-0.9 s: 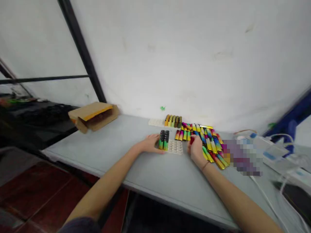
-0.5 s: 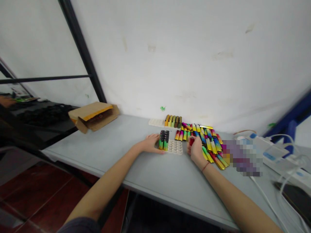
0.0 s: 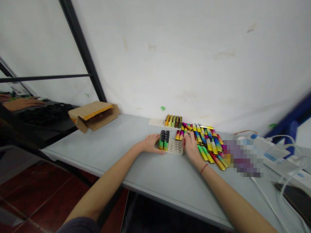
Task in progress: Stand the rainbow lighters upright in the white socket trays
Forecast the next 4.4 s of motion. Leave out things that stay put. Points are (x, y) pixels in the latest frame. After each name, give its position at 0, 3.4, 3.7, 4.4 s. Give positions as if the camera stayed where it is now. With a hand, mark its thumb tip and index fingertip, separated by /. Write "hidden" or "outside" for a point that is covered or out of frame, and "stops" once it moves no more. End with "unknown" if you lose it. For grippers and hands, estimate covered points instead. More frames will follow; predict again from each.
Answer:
red rainbow lighter: (184, 140) (172, 135) stops

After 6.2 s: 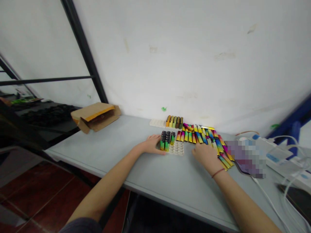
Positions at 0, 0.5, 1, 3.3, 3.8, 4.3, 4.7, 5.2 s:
green-gold rainbow lighter: (197, 149) (190, 146) (188, 139) (172, 140) (172, 140) (172, 140) hidden hidden
green-gold rainbow lighter: hidden hidden hidden (192, 140) (176, 140) (173, 142) stops
right hand: (196, 148)/(197, 150) (197, 149)/(193, 148) (184, 137)/(182, 138) (195, 134)/(192, 140) (179, 139)/(178, 136) (175, 141)/(172, 138) (175, 142)/(170, 137) (213, 152)/(220, 150)

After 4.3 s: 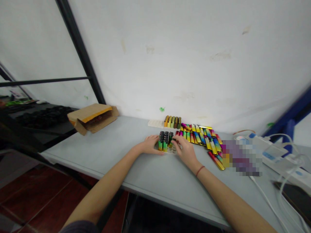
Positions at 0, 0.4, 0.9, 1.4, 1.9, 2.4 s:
red-gold rainbow lighter: (216, 160) (216, 160) (216, 160) (207, 160) (190, 153) (190, 154)
blue rainbow lighter: hidden hidden hidden (211, 161) (195, 152) (193, 150)
magenta rainbow lighter: hidden hidden hidden (216, 162) (199, 154) hidden
right hand: (173, 141)/(170, 138) (173, 142)/(168, 138) (211, 152)/(218, 149) (208, 158)/(213, 152) (195, 150)/(198, 148) (187, 149)/(192, 148)

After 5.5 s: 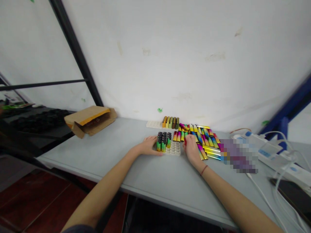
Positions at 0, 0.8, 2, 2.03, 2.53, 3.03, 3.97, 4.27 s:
red-gold rainbow lighter: (185, 142) (170, 145) stops
blue rainbow lighter: (200, 153) (200, 153) (186, 147) (186, 146) (189, 141) (193, 141) (193, 142) (186, 139)
right hand: (186, 136)/(184, 141) (171, 146)/(170, 140) (182, 140)/(184, 143) (182, 138)/(185, 142) (189, 131)/(187, 139) (192, 136)/(191, 142) (194, 136)/(191, 142) (181, 138)/(181, 139)

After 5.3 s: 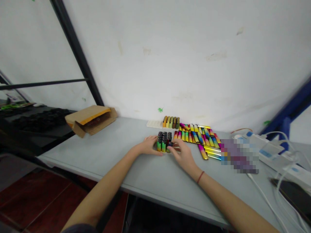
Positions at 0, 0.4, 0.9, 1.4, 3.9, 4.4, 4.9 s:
magenta rainbow lighter: (203, 151) (203, 151) (203, 151) hidden hidden (184, 136) (176, 136)

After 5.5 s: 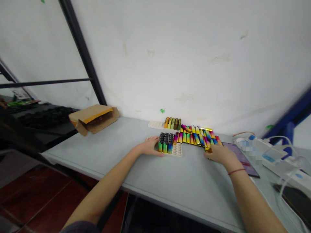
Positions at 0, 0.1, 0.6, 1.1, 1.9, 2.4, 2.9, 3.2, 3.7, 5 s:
gold rainbow lighter: (208, 151) (207, 151) (194, 155) (202, 154) (190, 147) (193, 145) (195, 143) (194, 143) hidden (175, 143)
yellow-green rainbow lighter: (209, 155) (208, 155) (209, 157) (212, 162) stops
blue-gold rainbow lighter: (212, 160) (211, 160) (214, 162) (218, 166) stops
right hand: (205, 152)/(208, 149) (206, 154)/(207, 151) (193, 157)/(194, 156) (200, 154)/(203, 154) (188, 136)/(189, 142) unknown

